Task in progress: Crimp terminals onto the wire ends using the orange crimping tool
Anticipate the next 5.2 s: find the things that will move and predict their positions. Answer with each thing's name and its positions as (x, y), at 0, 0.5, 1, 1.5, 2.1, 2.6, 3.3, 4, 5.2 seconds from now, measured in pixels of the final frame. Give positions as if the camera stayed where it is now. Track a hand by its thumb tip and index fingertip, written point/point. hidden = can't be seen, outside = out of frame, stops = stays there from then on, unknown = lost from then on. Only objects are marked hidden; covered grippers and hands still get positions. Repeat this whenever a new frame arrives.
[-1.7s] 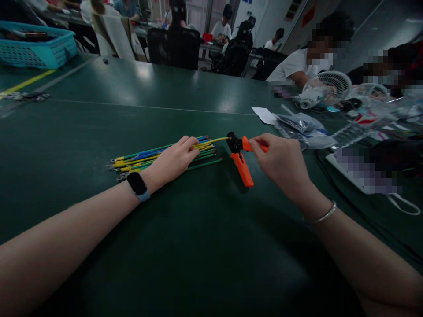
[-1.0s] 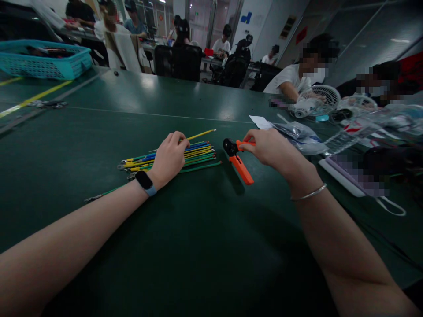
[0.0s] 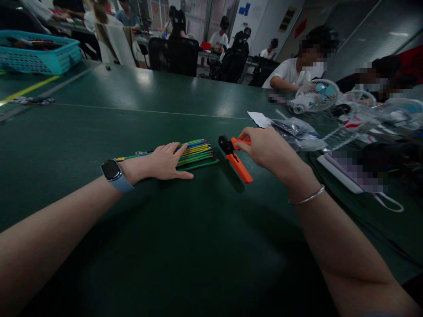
orange crimping tool: (234, 157) (234, 157) (233, 157) (233, 157) (233, 158) (233, 157) (226, 163) stops
bundle of coloured wires: (165, 153) (163, 152) (160, 146) stops
long green-yellow wire: (149, 168) (145, 163) (142, 158) (144, 159) (147, 162) (147, 163) (144, 165) (144, 176) (146, 176)
left hand: (193, 174)/(187, 144) (189, 161)/(185, 145) (180, 150)/(183, 140) (182, 152)/(183, 139) (191, 159)/(191, 157) (191, 156)/(193, 154) (190, 155)/(193, 152) (193, 157)/(195, 156) (196, 160)/(200, 159)
right hand: (238, 142)/(239, 142) (238, 141)/(240, 141) (236, 143)/(239, 142) (235, 143)/(238, 142) (236, 143)/(238, 142) (232, 144)/(234, 144) (230, 145)/(232, 150) (228, 146)/(233, 149) (229, 166)/(229, 157)

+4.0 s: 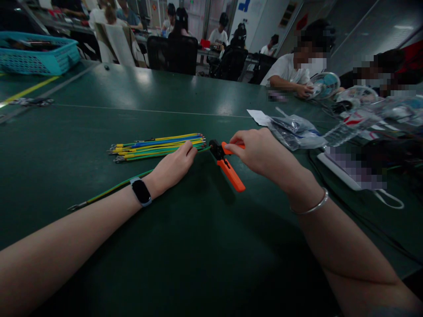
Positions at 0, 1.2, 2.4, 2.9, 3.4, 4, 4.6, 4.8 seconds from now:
long green-yellow wire: (142, 175) (144, 176) (136, 162) stops
left hand: (191, 156)/(194, 155) (194, 159)/(198, 158) (185, 151)/(187, 150) (184, 151)/(183, 150) (185, 151)/(183, 150) (190, 151)/(189, 150) stops
right hand: (226, 145)/(231, 147) (227, 164)/(227, 155) (230, 145)/(234, 148) (229, 145)/(232, 148) (229, 145)/(233, 148) (228, 145)/(232, 150) (224, 149)/(231, 150) (226, 153)/(230, 154)

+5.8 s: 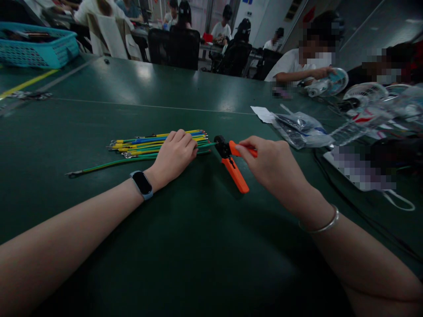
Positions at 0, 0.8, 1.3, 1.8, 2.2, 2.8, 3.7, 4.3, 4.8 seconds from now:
short green-yellow wire: (170, 150) (166, 149) (167, 149) (164, 153) (162, 157) stops
left hand: (195, 149)/(194, 148) (189, 148)/(186, 145) (191, 147)/(188, 147) (191, 146)/(186, 149) (189, 145)/(188, 145) (189, 146)/(177, 151) (185, 149)/(184, 149) (188, 147)/(189, 148) (190, 149)/(193, 147)

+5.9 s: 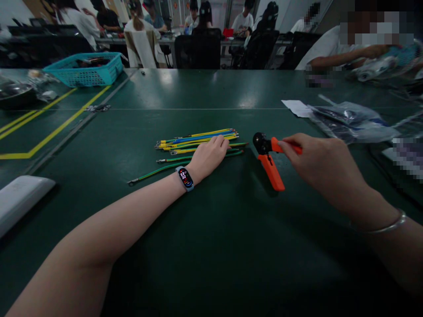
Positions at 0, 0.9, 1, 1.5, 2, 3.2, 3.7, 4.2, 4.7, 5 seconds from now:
left hand: (227, 148)/(224, 147) (220, 147)/(221, 147) (222, 146)/(223, 145) (226, 149)/(230, 145) (227, 147)/(232, 144) (227, 149)/(232, 146) (227, 148)/(232, 147) (224, 147)/(230, 144) (221, 147)/(225, 144) (217, 148)/(222, 145)
right hand: (282, 144)/(286, 143) (283, 144)/(286, 144) (283, 144)/(285, 144) (283, 143)/(281, 145) (281, 144)/(280, 147) (280, 144)/(280, 147) (279, 145)/(277, 148) (281, 154)/(275, 149) (278, 137)/(277, 140) (270, 140)/(270, 140)

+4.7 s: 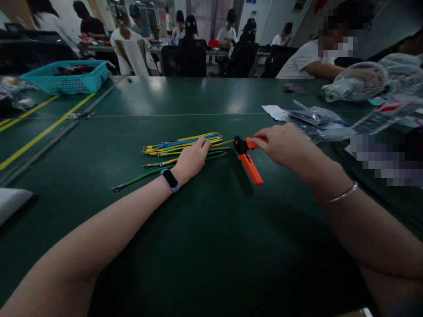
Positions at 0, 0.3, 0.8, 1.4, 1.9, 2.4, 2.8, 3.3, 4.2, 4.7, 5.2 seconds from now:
short green-yellow wire: (196, 148) (195, 148) (195, 148) (194, 150) (194, 151) (191, 154) (190, 154) hidden hidden hidden hidden
left hand: (205, 149)/(209, 146) (201, 151)/(206, 148) (201, 149)/(207, 146) (208, 150)/(203, 151) (205, 150)/(202, 151) (207, 149)/(204, 149) (207, 149)/(203, 154) (205, 150)/(207, 149) (207, 150)/(212, 147) (209, 151)/(214, 148) (211, 151)/(215, 149)

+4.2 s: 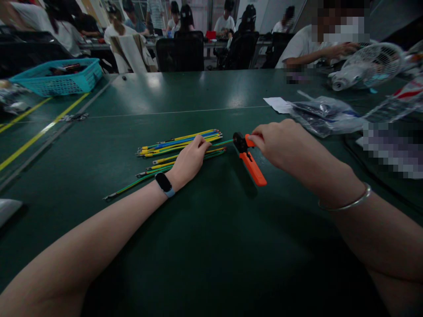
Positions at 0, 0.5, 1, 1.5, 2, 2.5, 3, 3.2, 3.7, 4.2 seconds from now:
short green-yellow wire: (193, 152) (193, 153) (194, 154) (195, 154) (195, 154) (197, 154) (184, 155) (185, 155) (185, 155) hidden
left hand: (206, 149)/(210, 145) (207, 150)/(213, 147) (210, 151)/(214, 148) (211, 152)/(216, 148) (212, 152)/(216, 148) (211, 151)/(216, 147) (199, 149)/(201, 149) (200, 149)/(202, 149) (201, 146)/(201, 148) (205, 148)/(207, 147)
right hand: (250, 135)/(252, 138) (249, 135)/(252, 139) (247, 137)/(251, 141) (247, 138)/(250, 141) (254, 145)/(251, 146) (256, 142)/(256, 142) (251, 139)/(249, 138) stops

